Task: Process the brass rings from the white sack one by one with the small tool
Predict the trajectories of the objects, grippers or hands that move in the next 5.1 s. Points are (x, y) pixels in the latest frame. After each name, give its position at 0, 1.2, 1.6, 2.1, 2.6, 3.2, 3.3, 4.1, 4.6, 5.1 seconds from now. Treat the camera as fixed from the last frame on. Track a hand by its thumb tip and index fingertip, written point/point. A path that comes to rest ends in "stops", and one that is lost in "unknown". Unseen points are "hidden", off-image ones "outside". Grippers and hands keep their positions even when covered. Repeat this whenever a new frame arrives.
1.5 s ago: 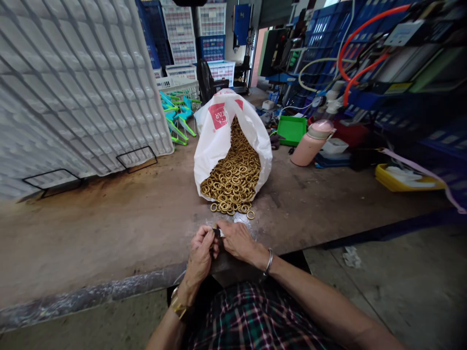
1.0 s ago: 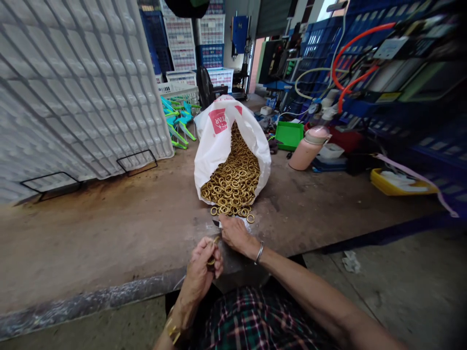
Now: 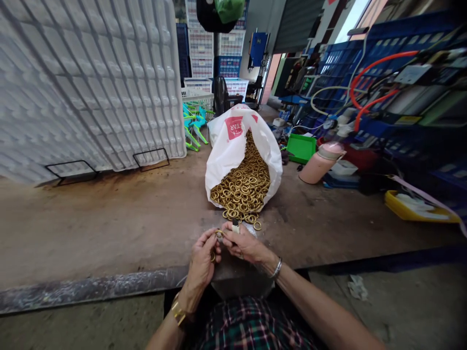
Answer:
small knife with white handle: (235, 227) (232, 232) (228, 243) (227, 243) (263, 224) (245, 233) (240, 235) (236, 234) (239, 233) (229, 245)
bunch of brass rings: (213, 255) hidden hidden hidden (215, 262) (216, 261) (216, 262) (221, 261) hidden hidden
brass ring: (257, 226) (257, 226) (257, 226) (257, 226) (257, 224) (234, 236) (226, 239) stops
left hand: (217, 235)/(217, 232) (223, 242)/(223, 248) (221, 240)/(220, 246) (222, 244)/(221, 254) (220, 241)/(220, 246) (222, 242)/(219, 242) (222, 241)/(220, 237) (228, 240)/(227, 246) stops
right hand: (223, 231)/(225, 234) (224, 233)/(224, 244) (230, 247)/(224, 246) (231, 247)/(225, 244) (258, 224)/(261, 221) (237, 233)/(238, 234) (231, 235)/(232, 236) (227, 233)/(228, 241) (230, 231)/(227, 238) (232, 249)/(226, 245)

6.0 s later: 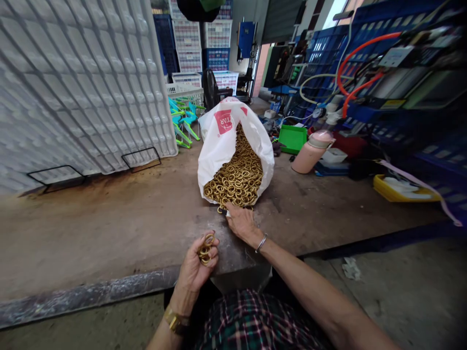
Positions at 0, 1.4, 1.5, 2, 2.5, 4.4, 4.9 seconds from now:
small knife with white handle: (227, 213) (226, 227) (226, 228) (227, 227) (225, 232) (248, 225) (245, 245)
bunch of brass rings: (205, 253) (203, 243) (205, 245) (212, 254) (212, 252) hidden hidden
brass ring: (221, 209) (216, 232) (216, 233) (216, 234) (218, 232) hidden hidden
brass ring: hidden hidden hidden hidden hidden (243, 231) (230, 247)
left hand: (207, 236)/(212, 233) (216, 232)/(218, 235) stops
right hand: (229, 215)/(227, 208) (218, 226)/(221, 239) (218, 227)/(219, 236) (218, 227)/(221, 237) (224, 234)/(218, 235) (246, 229)/(239, 221) (235, 245)/(232, 246)

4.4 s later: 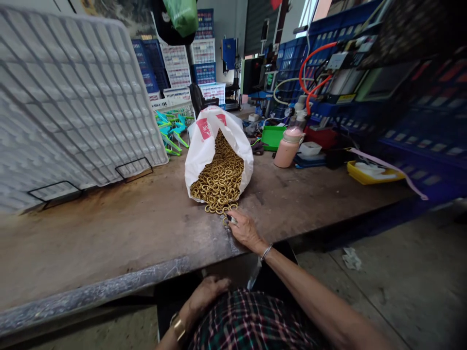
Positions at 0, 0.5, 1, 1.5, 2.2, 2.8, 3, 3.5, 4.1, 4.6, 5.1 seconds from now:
small knife with white handle: (232, 219) (227, 235) (223, 233) (222, 231) (218, 243) (230, 219) (236, 208) (227, 223) (217, 231) (216, 237) (212, 242)
brass ring: (228, 225) (213, 238) (214, 239) (212, 237) (211, 238) (211, 241) (210, 242) hidden hidden hidden hidden
brass ring: hidden hidden hidden hidden hidden hidden hidden (218, 225) (208, 237) stops
right hand: (230, 222)/(224, 216) (218, 235)/(215, 237) (214, 232)/(217, 241) (214, 232)/(218, 243) (221, 246)/(214, 248) (234, 222)/(228, 217) (235, 211)/(235, 204) (222, 222)/(221, 222) (209, 231)/(211, 236) (216, 239)/(212, 240) (217, 243)/(211, 241)

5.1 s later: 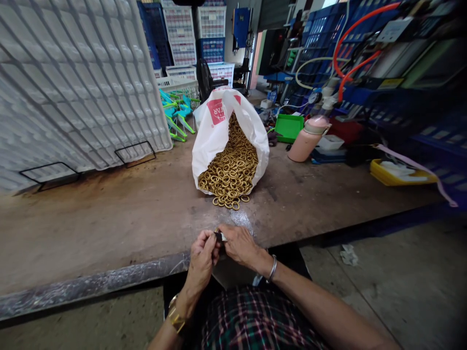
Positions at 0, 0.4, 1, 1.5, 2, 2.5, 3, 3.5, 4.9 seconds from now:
small knife with white handle: (221, 237) (221, 236) (231, 218) (237, 206) (228, 228) (228, 223) (226, 223) (219, 237) (229, 219)
brass ring: (216, 233) (216, 233) (220, 237) (213, 248) hidden hidden hidden hidden hidden
bunch of brass rings: hidden hidden (214, 264) (209, 256) hidden hidden hidden hidden (209, 247)
left hand: (215, 234)/(216, 241) (215, 234)/(216, 243) (219, 239)/(221, 247) (215, 236)/(215, 237) (216, 231)/(216, 236) (215, 231)/(217, 238) (215, 232)/(217, 239) (215, 232)/(216, 239) (210, 228)/(210, 227)
right hand: (227, 239)/(220, 236) (227, 240)/(220, 238) (237, 223)/(232, 218) (239, 208)/(237, 203) (218, 228)/(216, 230) (218, 226)/(220, 233) (219, 225)/(218, 233) (223, 239)/(218, 238) (216, 221)/(215, 225)

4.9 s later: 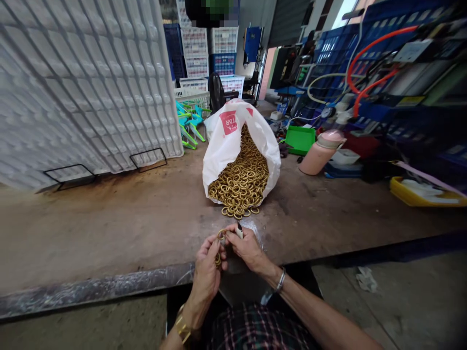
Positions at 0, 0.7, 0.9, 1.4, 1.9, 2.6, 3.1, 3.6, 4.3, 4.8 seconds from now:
small knife with white handle: (239, 230) (233, 235) (234, 237) (234, 238) (232, 238) (227, 246) (239, 226) (242, 216) (234, 235) (235, 234)
brass ring: (223, 234) (222, 242) (223, 242) (224, 242) (225, 240) (223, 242) (222, 245) hidden hidden hidden
left hand: (220, 239)/(219, 237) (225, 245)/(226, 243) (224, 241)/(226, 244) (224, 242)/(225, 249) (223, 243)/(223, 249) (224, 243)/(224, 250) (222, 244)/(223, 253) (219, 244)/(219, 248) (223, 240)/(224, 245) (226, 240)/(226, 247)
right hand: (225, 232)/(224, 236) (223, 234)/(226, 244) (224, 235)/(226, 244) (225, 236)/(230, 247) (230, 240)/(227, 245) (231, 250)/(226, 246) (243, 230)/(238, 224) (244, 218)/(239, 215) (224, 234)/(226, 241) (226, 232)/(228, 242)

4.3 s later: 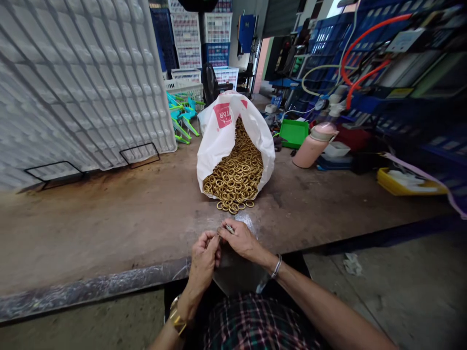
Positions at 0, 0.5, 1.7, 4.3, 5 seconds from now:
small knife with white handle: (229, 228) (231, 228) (223, 238) (229, 227) (235, 228)
right hand: (219, 228)/(221, 235) (221, 226)/(224, 236) (227, 241)/(221, 238) (232, 229)/(224, 224) (225, 228)/(226, 236)

